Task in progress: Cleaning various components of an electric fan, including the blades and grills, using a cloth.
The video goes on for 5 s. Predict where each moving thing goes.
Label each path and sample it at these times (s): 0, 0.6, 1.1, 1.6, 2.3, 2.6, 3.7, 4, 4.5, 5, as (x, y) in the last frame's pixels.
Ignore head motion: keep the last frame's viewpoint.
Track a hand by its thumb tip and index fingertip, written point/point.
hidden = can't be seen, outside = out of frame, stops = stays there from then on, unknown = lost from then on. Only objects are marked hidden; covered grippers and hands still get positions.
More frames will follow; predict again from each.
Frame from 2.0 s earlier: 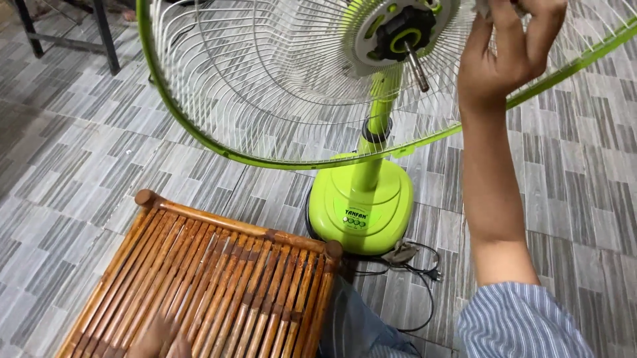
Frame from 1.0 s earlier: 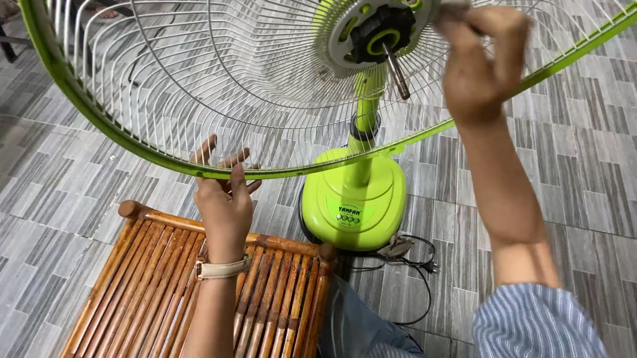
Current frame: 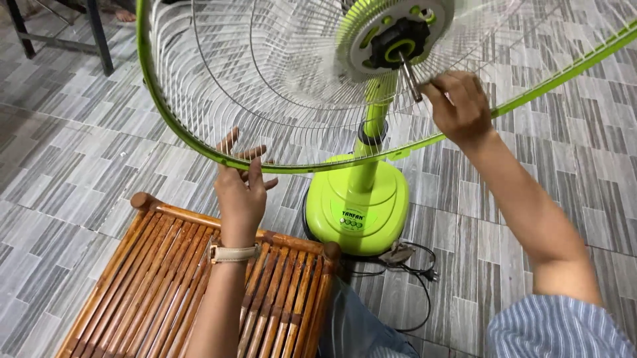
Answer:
green-rimmed wire fan grill: (373, 55) (368, 45) (370, 54) (370, 54) (371, 36) (366, 45) (374, 48) (374, 48) (372, 57) (369, 51)
black plastic ring nut: (399, 43) (399, 43) (399, 43) (399, 43) (393, 41) (387, 48) (390, 48) (386, 52) (383, 50) (380, 49)
crumpled gray cleaning cloth: (428, 86) (427, 75) (266, 290) (229, 333) stops
left hand: (257, 156)/(245, 147) (257, 154)/(242, 144) (232, 224)/(195, 203) (167, 263)/(121, 242) (229, 149)/(196, 122) (228, 145)/(190, 111) (230, 144)/(189, 106) (231, 150)/(189, 117) (224, 149)/(191, 117) (222, 149)/(182, 116)
right hand: (425, 80)/(428, 87) (413, 82)/(415, 87) (266, 298)/(263, 296) (377, 149)/(409, 133) (357, 48)/(419, 12) (355, 62)/(410, 20) (376, 112)/(422, 36) (361, 65)/(399, 30) (441, 57)/(387, 80) (352, 58)/(397, 12)

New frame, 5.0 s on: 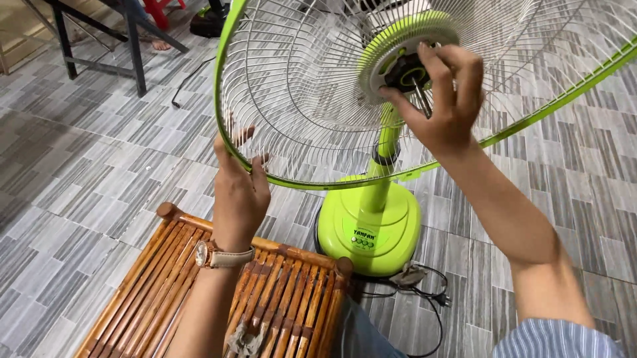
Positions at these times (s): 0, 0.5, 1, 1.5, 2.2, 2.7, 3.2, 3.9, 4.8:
black plastic ring nut: (408, 73) (402, 80) (394, 81) (401, 73) (399, 70) (404, 72) (400, 70) (405, 69) (410, 70)
left hand: (255, 159)/(225, 127) (258, 161)/(225, 127) (256, 161)/(222, 127) (255, 160)/(225, 128) (254, 160)/(224, 125) (255, 160)/(227, 126) (252, 163)/(219, 130) (252, 162)/(220, 132) (263, 156)/(248, 128)
right hand: (379, 80)/(425, 41) (421, 94)/(388, 89) (392, 82)/(404, 59) (376, 90)/(429, 40) (389, 72)/(411, 56) (378, 88)/(434, 37) (369, 95)/(419, 37) (366, 100)/(396, 75) (377, 91)/(439, 47)

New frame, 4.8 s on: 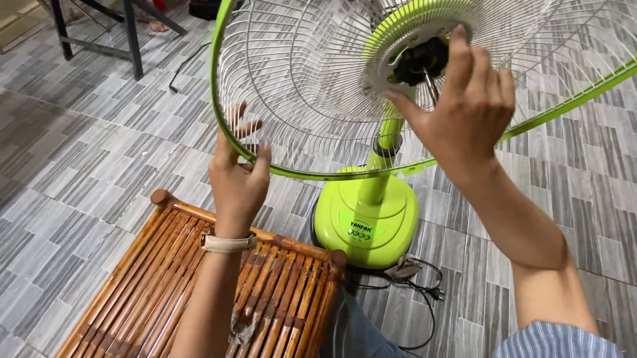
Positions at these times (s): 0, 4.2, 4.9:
green-rimmed wire fan grill: (403, 65) (303, 208) outside
black plastic ring nut: (421, 62) (499, 264) (288, 257)
left hand: (265, 146)/(250, 116) (74, 283)/(69, 271) outside
right hand: (385, 83)/(454, 38) (490, 274)/(521, 266) (289, 272)/(275, 248)

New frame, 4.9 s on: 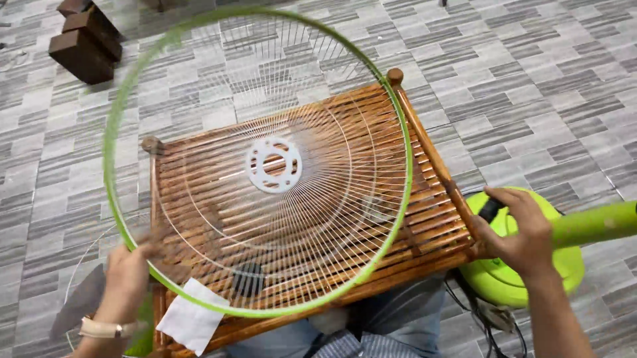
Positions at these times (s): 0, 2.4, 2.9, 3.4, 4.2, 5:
green-rimmed wire fan grill: (267, 164) (346, 146) (346, 146) (346, 146) (287, 184) (293, 177)
black plastic ring nut: (491, 209) (435, 219) stops
crumpled gray cleaning cloth: (375, 209) (375, 209) (375, 209) (375, 209) hidden (357, 258)
right hand: (478, 220)/(492, 191) outside outside (462, 200)/(465, 196) (463, 204)/(472, 195) (365, 267)/(364, 260)

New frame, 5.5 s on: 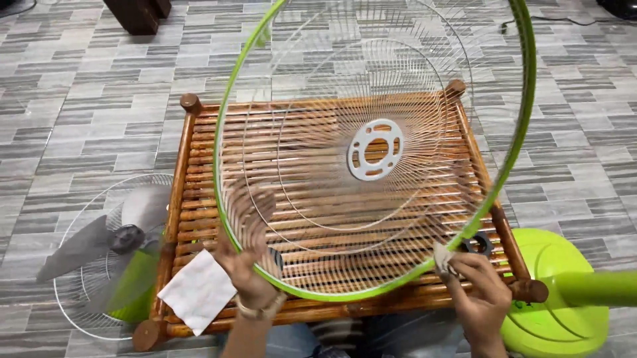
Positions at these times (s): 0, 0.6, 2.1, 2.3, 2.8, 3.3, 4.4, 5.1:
green-rimmed wire fan grill: (374, 149) (396, 164) (392, 169) (388, 167) (388, 166) (389, 166) (383, 164) (379, 162)
crumpled gray cleaning cloth: (443, 258) (490, 200) (431, 173) (391, 149) (359, 164) (360, 183) (363, 147) (360, 136)
left hand: (260, 253)/(226, 224) (319, 249)/(286, 225) (392, 303)/(358, 295) (393, 305)/(359, 292) (390, 312)/(362, 295) (393, 314)/(361, 297) (390, 311)/(360, 297) (386, 307)/(360, 299)
right hand: (442, 275)/(450, 263) (491, 215)/(499, 204) (435, 182)/(439, 177) (388, 152)/(391, 147) (359, 168)/(358, 163) (359, 185)/(361, 182) (361, 142)/(361, 145) (359, 148)/(358, 148)

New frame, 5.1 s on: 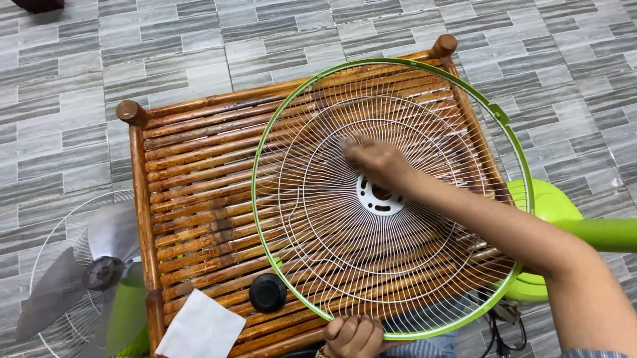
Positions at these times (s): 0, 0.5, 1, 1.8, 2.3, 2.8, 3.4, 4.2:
crumpled gray cleaning cloth: (348, 145) (338, 238) (357, 199) (379, 201) (376, 222) (377, 217) (389, 199) (389, 231)
right hand: (349, 156)/(346, 156) (353, 244)/(342, 243) (384, 231)/(360, 214) (402, 209)/(381, 207) (393, 225)/(369, 224) (396, 263)/(379, 227) (404, 208)/(396, 199) (398, 295)/(389, 236)

